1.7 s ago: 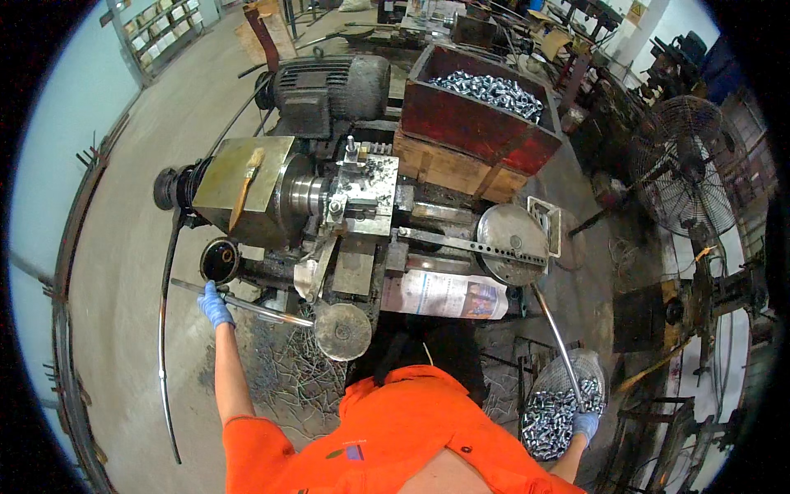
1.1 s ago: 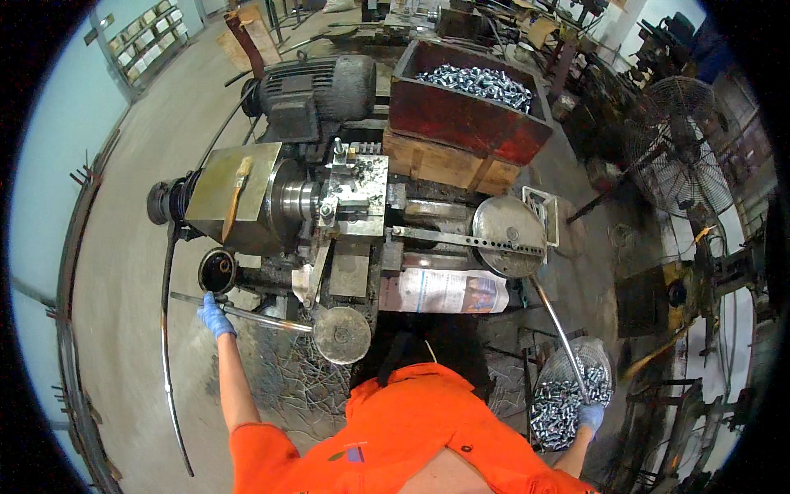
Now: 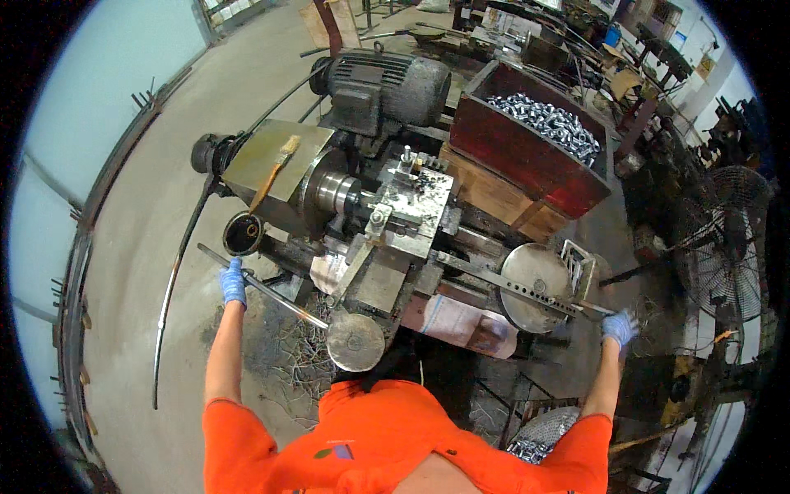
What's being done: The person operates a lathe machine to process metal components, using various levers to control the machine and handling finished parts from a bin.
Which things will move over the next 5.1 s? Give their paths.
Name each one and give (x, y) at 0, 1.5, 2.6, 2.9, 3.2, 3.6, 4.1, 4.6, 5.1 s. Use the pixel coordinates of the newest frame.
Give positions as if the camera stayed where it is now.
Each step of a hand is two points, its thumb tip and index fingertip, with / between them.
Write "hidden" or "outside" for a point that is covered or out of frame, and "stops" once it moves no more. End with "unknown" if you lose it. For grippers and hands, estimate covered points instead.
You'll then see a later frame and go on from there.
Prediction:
wooden-handled brush: (274, 173) (274, 173) (274, 173) (274, 173) (283, 162) (273, 164) (357, 207) (296, 194) (275, 162)
long steel clamping lever: (172, 282) (180, 266) (199, 294) (180, 307) stops
small shiny metal sleeve: (367, 198) (367, 198) (405, 159) hidden hidden hidden hidden hidden hidden
left hand: (236, 256)/(239, 265) (183, 262)/(182, 258) (211, 298)/(197, 291) (227, 225)/(210, 205) (274, 195)/(262, 174) (261, 196)/(257, 178) (348, 224)/(349, 212) (287, 210)/(284, 193) (256, 176)/(250, 155)
right hand: (610, 316)/(630, 308) (383, 211)/(399, 197) (404, 157)/(430, 152) (460, 175)/(493, 172) (288, 473)/(317, 445) (303, 456)/(343, 419) (471, 372)/(482, 367) (486, 374)/(491, 373) (548, 417)/(547, 427)

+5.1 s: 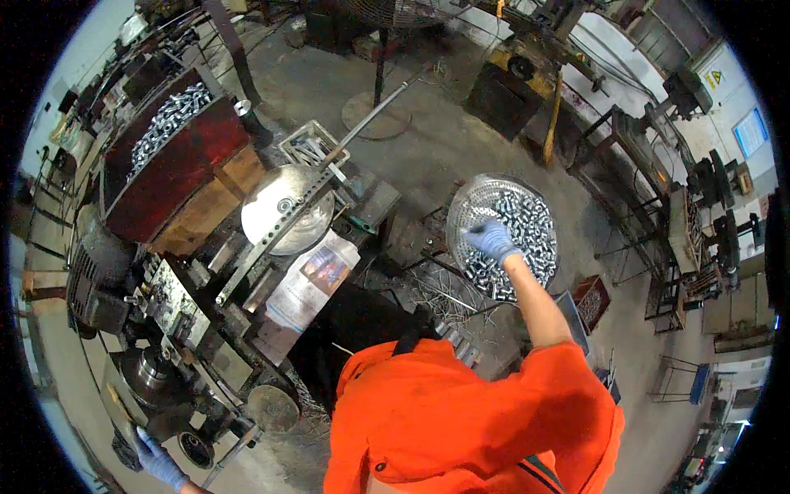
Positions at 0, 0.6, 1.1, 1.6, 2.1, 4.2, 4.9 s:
small shiny metal sleeve: hidden hidden (456, 194) (260, 326) (240, 339) (180, 315) (178, 332)
left hand: (140, 429)/(127, 424) (163, 489)/(160, 488) (179, 487)/(170, 481) (238, 358)/(243, 355) (211, 375)/(226, 367) outside (248, 435)/(248, 437)
right hand: (460, 235)/(476, 235) (467, 209)/(482, 205) (451, 200)/(458, 199) (264, 394)/(245, 386) (240, 410)/(221, 399) (172, 368)/(177, 343) (327, 168)/(335, 156)

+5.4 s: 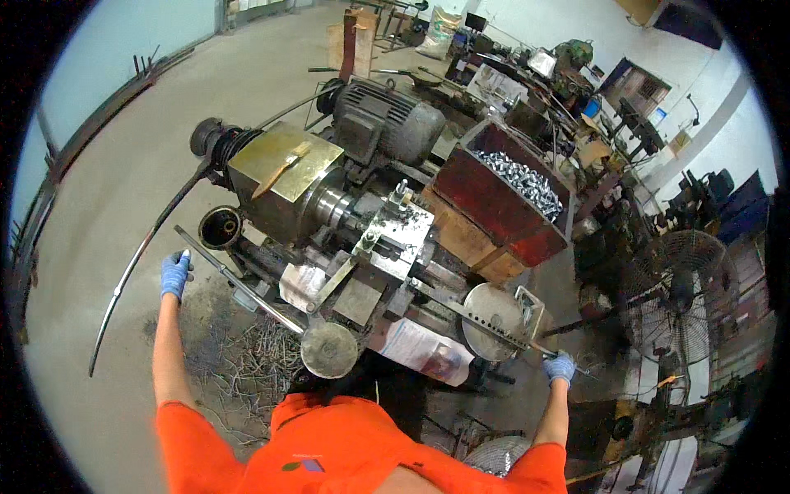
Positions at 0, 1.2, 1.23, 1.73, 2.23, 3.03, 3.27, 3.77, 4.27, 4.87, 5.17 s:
steel lever with large disc hub: (558, 359) (519, 416) (520, 417) (518, 419) (517, 419) (509, 423) (505, 425) (504, 428) stops
perforated steel link bar: (469, 316) (463, 311) (464, 311) (463, 311) (461, 311) (457, 312) stops
left hand: (188, 251)/(189, 255) (209, 240)/(212, 248) (210, 240)/(212, 248) (210, 240)/(211, 246) (209, 240)/(210, 248) (206, 240)/(208, 245) stops
right hand: (545, 357)/(555, 355) (522, 472)/(529, 478) (522, 473)/(529, 478) (520, 477)/(527, 483) (519, 479)/(525, 483) (513, 483)/(520, 485) (510, 488)/(517, 489) (507, 487)/(512, 490) (504, 488)/(509, 491) stops

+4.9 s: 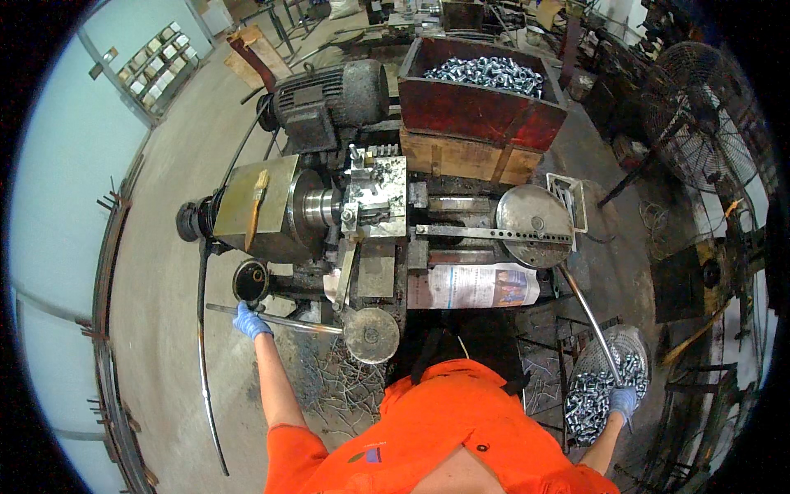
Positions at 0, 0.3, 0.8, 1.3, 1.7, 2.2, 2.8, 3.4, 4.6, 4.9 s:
steel lever with large disc hub: (595, 326) (593, 325) (595, 326) (626, 265) (618, 225) stops
long steel clamping lever: (201, 348) (201, 348) (201, 348) (201, 348) (201, 348) (201, 348) (201, 348) (201, 348) (210, 365) (204, 362)
small shiny metal sleeve: hidden hidden hidden (343, 206) (343, 206) (343, 206) (343, 206) (343, 206) (369, 152) hidden
left hand: (242, 299)/(246, 300) (242, 299)/(246, 300) (244, 299)/(249, 301) (247, 300)/(253, 304) (238, 318)/(247, 317) (287, 308)/(283, 310) (314, 316)/(311, 319) (290, 327)/(283, 323) (225, 328)/(208, 322) (251, 236)/(227, 220)
right hand: (615, 389)/(622, 393) (615, 391)/(623, 392) (600, 351)/(618, 346) (627, 260)/(638, 254) (595, 235)/(606, 226) (387, 227)/(398, 220) (546, 357)/(556, 354) (531, 228)/(536, 220) (365, 164)/(380, 152) (444, 167)/(451, 138)

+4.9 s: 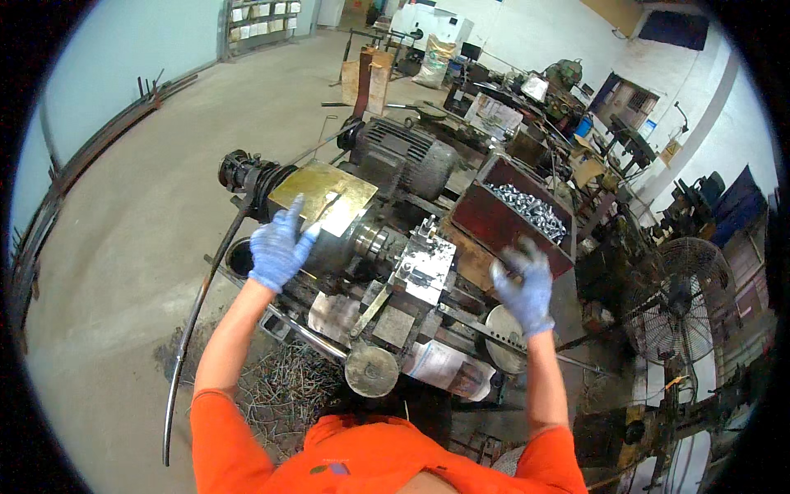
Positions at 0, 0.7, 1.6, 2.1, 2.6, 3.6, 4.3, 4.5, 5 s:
wooden-handled brush: (323, 209) (357, 254) (322, 203) stops
small shiny metal sleeve: hidden hidden hidden hidden (506, 469) (437, 345) (431, 338) (426, 338) (430, 345)
left hand: (314, 227)/(301, 198) (350, 266)/(349, 254) (312, 228)/(311, 209) (244, 211)/(248, 226) (262, 227)/(253, 240) (430, 337)/(440, 342) (422, 322)/(433, 334) (419, 320)/(433, 330) (433, 342)/(414, 352)
right hand: (496, 268)/(509, 251) (489, 361)/(495, 355) (512, 401)/(519, 405) (534, 476)/(533, 489) (507, 464)/(512, 472) (425, 376)/(438, 359) (425, 363)/(430, 357) (418, 367)/(424, 358) (416, 369)/(432, 364)

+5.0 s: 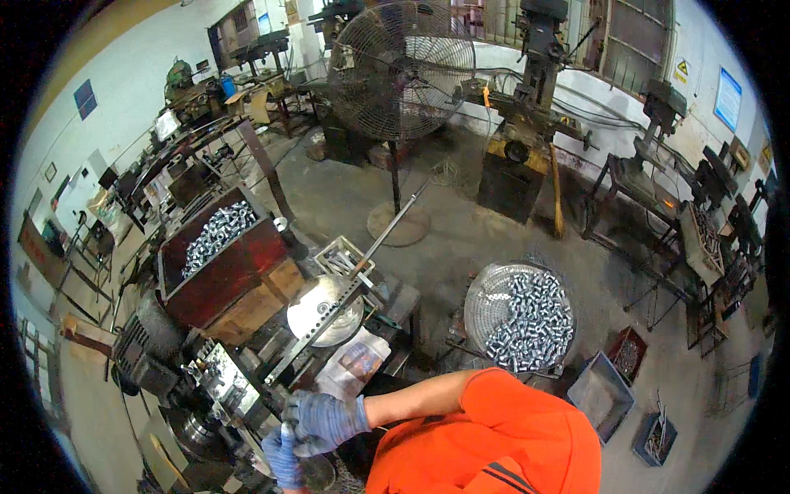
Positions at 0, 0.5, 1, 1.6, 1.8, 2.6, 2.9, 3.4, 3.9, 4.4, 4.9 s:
steel lever with large disc hub: (390, 227) (390, 227) (390, 227) (390, 227) (390, 227) hidden hidden (375, 234) (400, 219) (400, 224) (453, 266)
small shiny metal sleeve: (286, 426) (263, 483) (214, 415) (208, 417) (209, 413) (213, 408) (213, 408) (213, 408) (213, 408) (213, 408) hidden
left hand: (284, 422)/(296, 435) (256, 483)/(258, 479) outside outside outside outside outside outside outside outside outside
right hand: (302, 452)/(304, 432) (284, 462)/(273, 448) (221, 435)/(222, 412) (217, 443)/(213, 417) (216, 443)/(215, 420) (203, 415)/(206, 408) (243, 345)/(239, 342) (350, 260)/(355, 257) (404, 253)/(396, 231) (397, 240)/(396, 222) (496, 271)/(508, 260)

